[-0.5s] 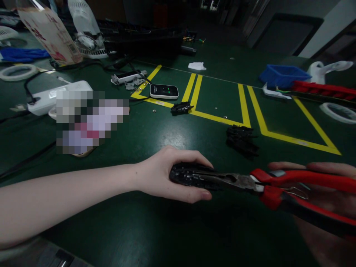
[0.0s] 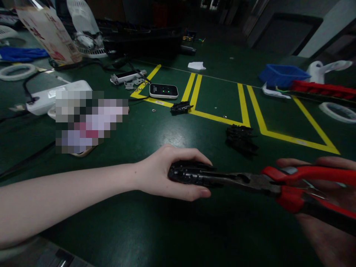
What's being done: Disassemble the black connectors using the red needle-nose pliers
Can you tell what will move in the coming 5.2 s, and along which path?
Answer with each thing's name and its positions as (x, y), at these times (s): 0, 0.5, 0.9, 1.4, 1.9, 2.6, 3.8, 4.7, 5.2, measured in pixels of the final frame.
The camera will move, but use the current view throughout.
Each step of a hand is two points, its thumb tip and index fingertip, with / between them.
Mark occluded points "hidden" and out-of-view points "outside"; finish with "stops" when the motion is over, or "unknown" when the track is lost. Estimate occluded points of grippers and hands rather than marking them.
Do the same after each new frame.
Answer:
red needle-nose pliers: (275, 186) (264, 184) (261, 179) (251, 178) (239, 187) (243, 192) (243, 194) (243, 197) (249, 199)
black plastic connector: (191, 174) (191, 171) (190, 165) (188, 163) (188, 163) (191, 170) (192, 178) stops
left hand: (208, 201)/(214, 178) (209, 198)/(216, 174) (213, 192)/(215, 172) (209, 183)/(208, 166) (207, 179)/(205, 163) (209, 190)/(208, 172) (211, 203)/(204, 180) (209, 204)/(207, 178) (211, 206)/(208, 183)
right hand: outside/(319, 169) (346, 219)/(309, 166) (313, 230)/(305, 161) (292, 209)/(288, 168) (268, 207)/(252, 173) (251, 202)/(243, 183) (251, 203)/(241, 183) (253, 205)/(241, 186) (263, 206)/(247, 188)

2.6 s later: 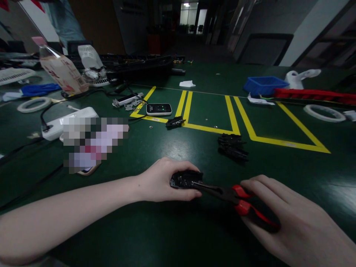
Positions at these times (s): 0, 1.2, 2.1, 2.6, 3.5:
red needle-nose pliers: (236, 198) (237, 200) (236, 203) (241, 204) (241, 203)
black plastic connector: (186, 180) (187, 187) stops
left hand: (201, 198)/(201, 180) (204, 210)/(199, 189) (204, 211)/(202, 186) (204, 212)/(202, 191) (206, 212)/(205, 187)
right hand: (245, 207)/(235, 189) (245, 209)/(233, 189) (246, 210)/(233, 192) (254, 210)/(238, 193) (258, 206)/(239, 187)

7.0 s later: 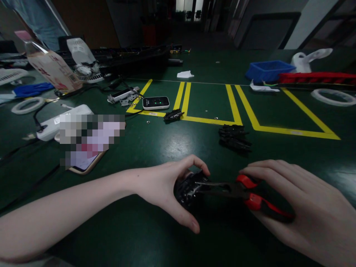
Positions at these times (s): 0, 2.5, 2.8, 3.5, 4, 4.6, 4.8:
left hand: (182, 240)/(208, 178) (204, 225)/(208, 166) (205, 227)/(210, 168) (203, 220)/(208, 170) (204, 225)/(210, 167) (207, 226)/(209, 169) (205, 226)/(208, 170)

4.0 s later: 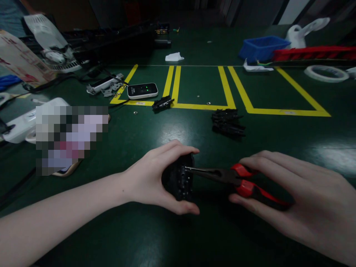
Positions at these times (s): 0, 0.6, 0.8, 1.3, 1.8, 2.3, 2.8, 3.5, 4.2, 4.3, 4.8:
red needle-nose pliers: (236, 179) (237, 179) (236, 180) (231, 177) (227, 180) (229, 177) (241, 172) (248, 187) stops
black plastic connector: (179, 178) (179, 177) (178, 178) (178, 175) (176, 179) (178, 176) (178, 180) (186, 197) stops
left hand: (198, 215)/(203, 155) (201, 217)/(202, 157) (199, 217)/(201, 158) (195, 202)/(199, 151) (196, 218)/(198, 163) (198, 211)/(199, 152) (198, 218)/(199, 151) (210, 233)/(208, 166) (208, 231)/(206, 166) (207, 230)/(206, 166) (210, 240)/(207, 168)
right hand: (234, 190)/(237, 173) (240, 186)/(237, 167) (245, 186)/(239, 166) (242, 187)/(232, 171) (243, 187)/(232, 173) (242, 185)/(232, 171) (248, 176)/(234, 160) (250, 181)/(241, 175) (247, 178)/(245, 180) (245, 178)/(245, 181) (245, 175)/(245, 182)

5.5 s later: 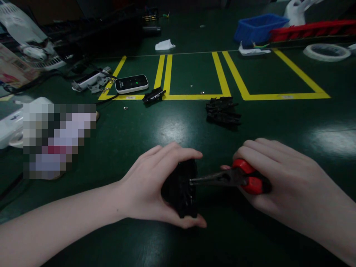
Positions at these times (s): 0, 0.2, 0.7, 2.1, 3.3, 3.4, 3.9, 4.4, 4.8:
black plastic connector: (181, 188) (180, 188) (179, 184) (179, 186) (181, 180) (181, 180) (180, 181) (178, 182) (179, 186)
left hand: (208, 221)/(202, 157) (208, 232)/(201, 157) (205, 227)/(203, 156) (203, 229)/(206, 160) (204, 223)/(198, 155) (203, 221)/(196, 155) (198, 225)/(198, 156) (192, 228)/(196, 155) (195, 233)/(197, 158)
right hand: (241, 171)/(240, 174) (240, 171)/(240, 172) (244, 168)/(242, 170) (244, 168)/(241, 169) (247, 170)/(242, 169) (247, 170)/(243, 169) (239, 171)/(239, 172) (233, 179)/(242, 185) (235, 179)/(242, 185)

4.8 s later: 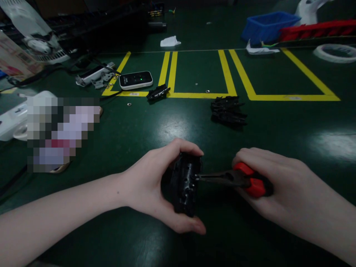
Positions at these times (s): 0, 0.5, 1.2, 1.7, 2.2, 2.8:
red needle-nose pliers: (242, 178) (246, 181) (247, 180) (247, 180) (250, 179) (250, 175)
black plastic connector: (182, 184) (182, 190) (183, 192) (183, 192) (182, 189) (180, 187)
left hand: (198, 232)/(202, 156) (191, 245)/(205, 161) (189, 249)/(209, 165) (187, 254)/(206, 168) (193, 253)/(206, 166) (199, 253)/(204, 159)
right hand: (239, 180)/(246, 186) (241, 180)/(250, 191) (241, 180)/(249, 190) (241, 177)/(246, 186) (249, 178)/(250, 182) (249, 175)/(250, 175)

